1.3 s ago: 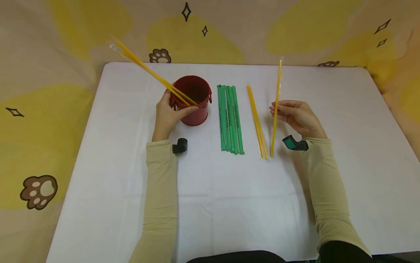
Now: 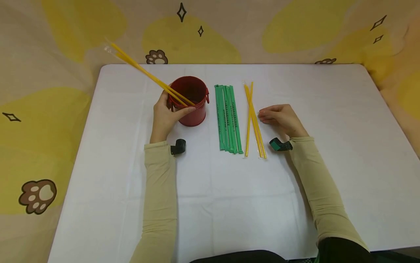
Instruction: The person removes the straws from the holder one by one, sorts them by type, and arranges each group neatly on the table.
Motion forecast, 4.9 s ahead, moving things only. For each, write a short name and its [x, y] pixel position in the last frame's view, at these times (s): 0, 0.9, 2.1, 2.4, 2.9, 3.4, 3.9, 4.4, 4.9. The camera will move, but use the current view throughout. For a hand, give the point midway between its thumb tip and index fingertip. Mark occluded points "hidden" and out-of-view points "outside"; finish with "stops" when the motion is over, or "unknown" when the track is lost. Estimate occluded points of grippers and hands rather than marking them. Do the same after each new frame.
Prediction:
yellow wrapped straw: [249, 120] [251, 120] [265, 115] [262, 119] [261, 121] stops

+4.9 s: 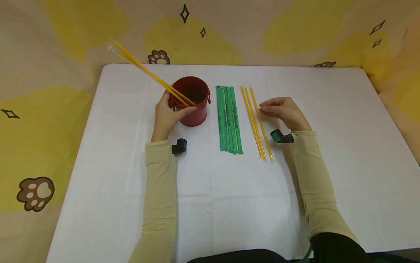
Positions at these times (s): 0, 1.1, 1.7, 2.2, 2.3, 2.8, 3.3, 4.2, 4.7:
yellow wrapped straw: [152, 75] [152, 75] [152, 75] [152, 75] [152, 75] [151, 79] [150, 81] [169, 58] [179, 51]
right hand: [258, 107] [205, 92] [177, 89] [168, 86] [167, 86] [165, 93] [166, 94] [174, 80] [180, 76]

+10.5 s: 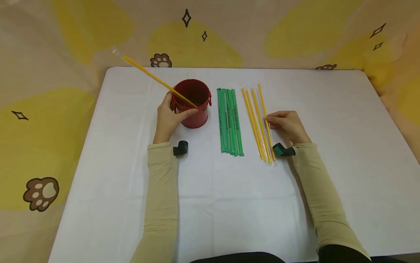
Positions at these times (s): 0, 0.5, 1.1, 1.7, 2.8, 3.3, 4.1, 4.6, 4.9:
right hand: [264, 117] [264, 118] [263, 119] [264, 119] [250, 108] [228, 101] [188, 88] [173, 85] [170, 88]

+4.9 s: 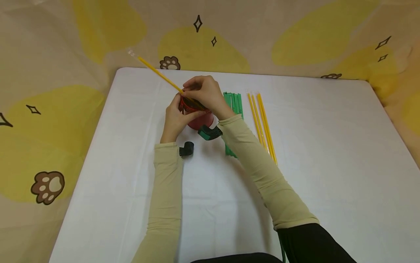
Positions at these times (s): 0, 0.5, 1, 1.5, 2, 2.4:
yellow wrapped straw: [171, 83] [170, 89] [171, 85] [176, 76] [187, 70] [196, 63]
right hand: [180, 90] [176, 99] [177, 100] [181, 94] [187, 89] [193, 84]

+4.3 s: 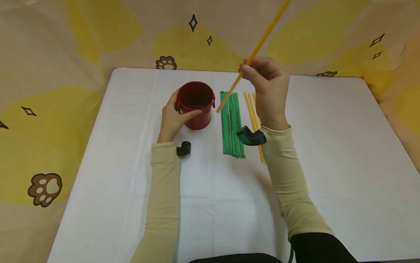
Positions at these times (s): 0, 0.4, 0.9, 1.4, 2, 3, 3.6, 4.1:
yellow wrapped straw: [253, 56] [265, 58] [277, 63] [286, 73] [296, 88] [280, 120] [272, 126] [270, 129]
right hand: [243, 65] [253, 69] [263, 76] [274, 84] [283, 102] [276, 119] [268, 122] [267, 123]

